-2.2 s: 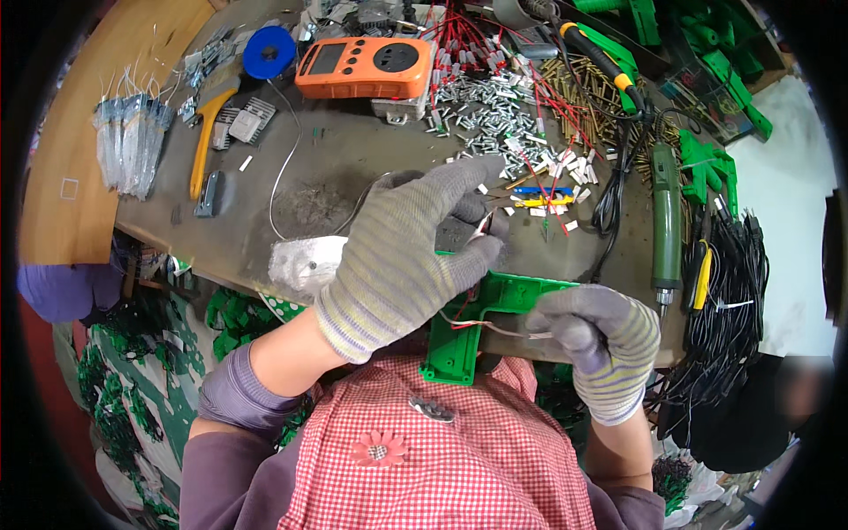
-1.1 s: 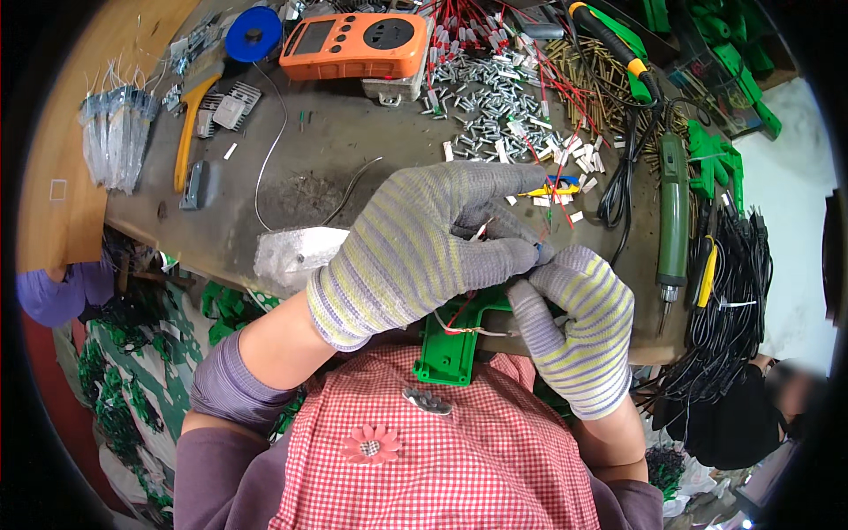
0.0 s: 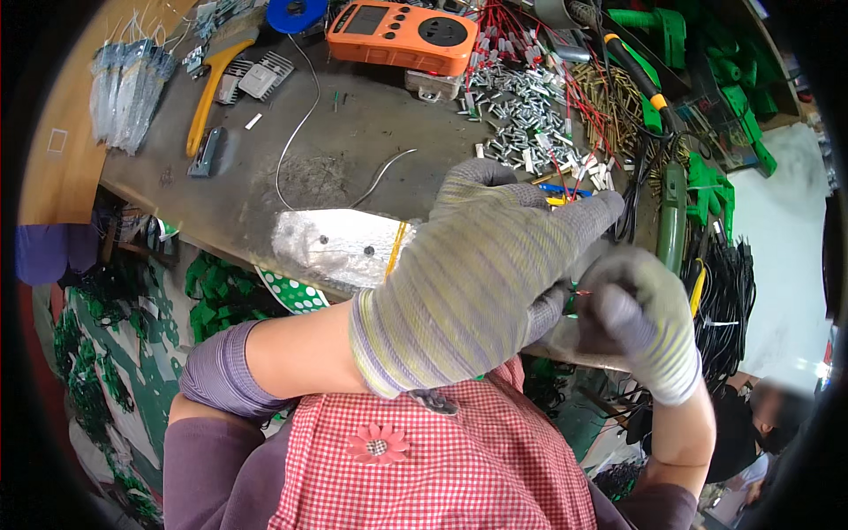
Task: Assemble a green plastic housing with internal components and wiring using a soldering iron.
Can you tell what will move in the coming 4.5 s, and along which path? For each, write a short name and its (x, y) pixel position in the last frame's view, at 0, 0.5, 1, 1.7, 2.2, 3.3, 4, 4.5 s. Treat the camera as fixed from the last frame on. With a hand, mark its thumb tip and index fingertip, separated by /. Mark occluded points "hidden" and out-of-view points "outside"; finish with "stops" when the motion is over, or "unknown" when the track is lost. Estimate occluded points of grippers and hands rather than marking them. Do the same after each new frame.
black and yellow soldering iron: (621, 53) (621, 53) (621, 53) (621, 53) (621, 53) (750, 178) (686, 247) (682, 242)
silver solder wire: (277, 183) (277, 183) (277, 183) (277, 183) (277, 183) (323, 85) (353, 137) (363, 152)
green housing with wires and wrapped metal plate: (570, 299) (574, 298) (572, 298) (570, 298) (559, 294) (490, 297) stops
black power cord with blue lead: (628, 223) (628, 246) (632, 245) (625, 221) (635, 246) (617, 268) stops
left hand: (546, 286)/(617, 192) (555, 288)/(628, 197) (553, 297)/(633, 203) (538, 289)/(612, 184) (538, 298)/(618, 199) (388, 161)/(378, 134) (495, 238)/(505, 226) (507, 228)/(516, 215)
right hand: (588, 288)/(589, 295) (584, 320)/(588, 342) (588, 295)/(583, 335) (586, 309)/(589, 258) (564, 318)/(567, 312) (776, 192)/(763, 172) (729, 235)/(707, 217) (722, 237)/(702, 219)

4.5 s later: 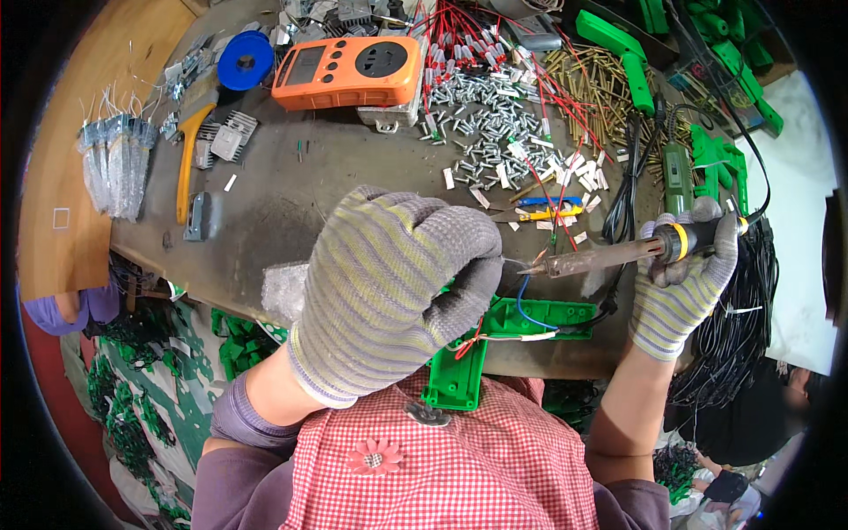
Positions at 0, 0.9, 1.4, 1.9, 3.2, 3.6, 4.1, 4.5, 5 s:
black and yellow soldering iron: (685, 238) (642, 200) (642, 198) (646, 197) (560, 128) (636, 114) (693, 75) (591, 24) (582, 25)
silver solder wire: (318, 209) (309, 175) (311, 178) (305, 190) (302, 217) (272, 169) (266, 188) (267, 217) (267, 217)
left hand: (474, 262)/(476, 252) (423, 250)/(433, 240) (435, 245)/(442, 231) (389, 259)/(392, 243) (445, 325)/(453, 310) (380, 243)/(384, 226) (378, 219)/(376, 205) (466, 381)/(449, 322) (441, 378)/(462, 363)
right hand: (732, 225)/(707, 207) (692, 175)/(659, 175) (697, 166)/(663, 165) (697, 168)/(666, 167) (593, 16)/(571, 57) (668, 31)/(634, 55) (729, 104)/(703, 80) (605, 65)/(607, 33) (540, 367)/(545, 335)

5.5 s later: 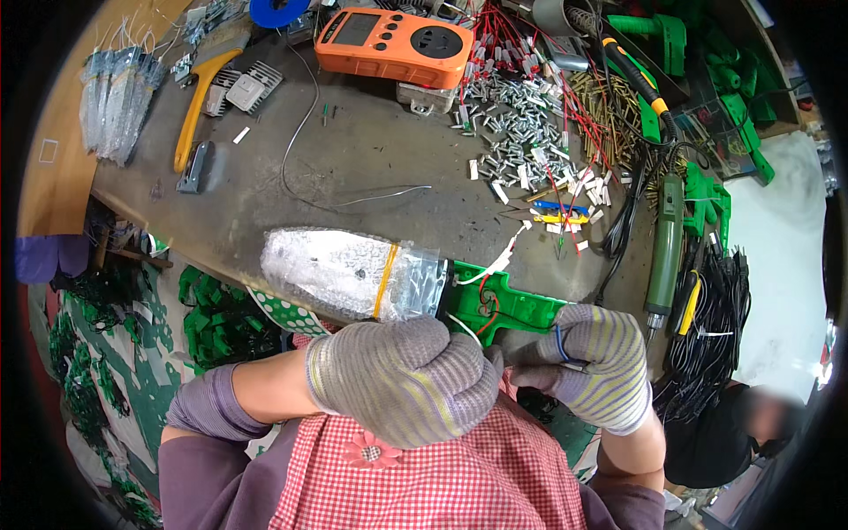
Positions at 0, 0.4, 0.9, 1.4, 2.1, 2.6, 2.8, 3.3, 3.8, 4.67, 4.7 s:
green housing with wires and wrapped metal plate: (488, 309) (488, 307) (496, 309) (492, 307) (498, 308) (483, 367) (535, 320) (542, 316) (526, 317) stops
blue and yellow wire cutters: (558, 213) (558, 213) (558, 213) (558, 213) (558, 213) (558, 213) (558, 213) (558, 213) (567, 182) (565, 285) (565, 285)
black power cord with blue lead: (608, 278) (609, 277) (624, 270) (620, 271) (618, 270) (627, 267) (632, 238) (625, 225) (603, 316) (632, 254) (632, 254)
left hand: (444, 365)/(476, 365) (453, 373)/(478, 368) (460, 376)/(497, 355) (451, 359)/(485, 354) (471, 344)/(475, 328) (539, 307)/(538, 260) (531, 302)/(527, 275) (525, 316)/(520, 290) (529, 293)/(528, 275) (523, 303)/(515, 277) (523, 302)/(515, 277)
right hand: (508, 402)/(525, 352) (514, 386)/(537, 351) (547, 363)/(568, 332) (541, 346)/(554, 333) (528, 345)/(547, 325) (541, 311)/(551, 297) (559, 300)/(575, 283) (560, 295)/(563, 281) (574, 195)/(574, 179) (577, 289)/(552, 286) (580, 284)/(551, 284)

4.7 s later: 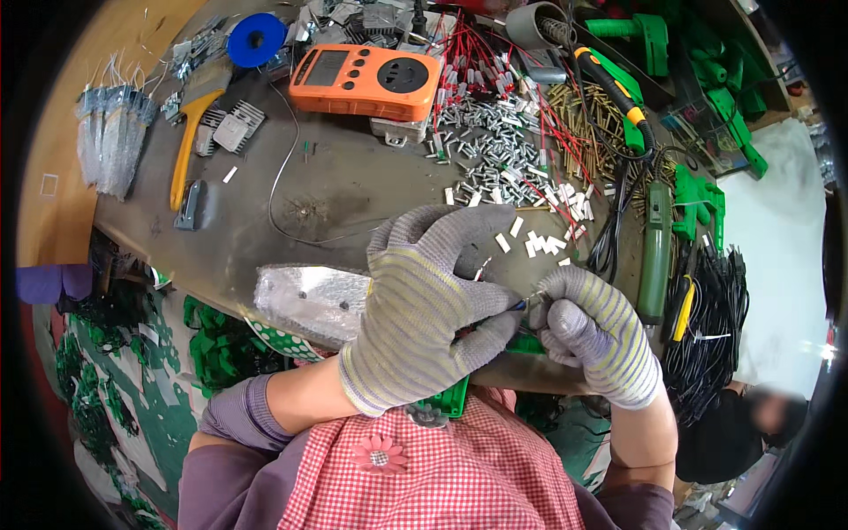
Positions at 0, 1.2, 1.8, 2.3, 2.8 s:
green housing with wires and wrapped metal plate: (504, 346) (486, 346) (485, 348) (491, 351) (460, 341)
blue and yellow wire cutters: (537, 309) (578, 160) stops
black power cord with blue lead: (612, 269) (596, 321) (583, 334) (613, 237) (604, 288)
left hand: (500, 325)/(492, 300) (503, 319)/(494, 297) (505, 323)/(493, 301) (494, 328)/(489, 300) (419, 384)/(442, 261)
right hand: (554, 306)/(529, 304) (522, 230)/(517, 208) (536, 297)/(529, 286) (521, 310)/(528, 295) (612, 333)/(605, 310)

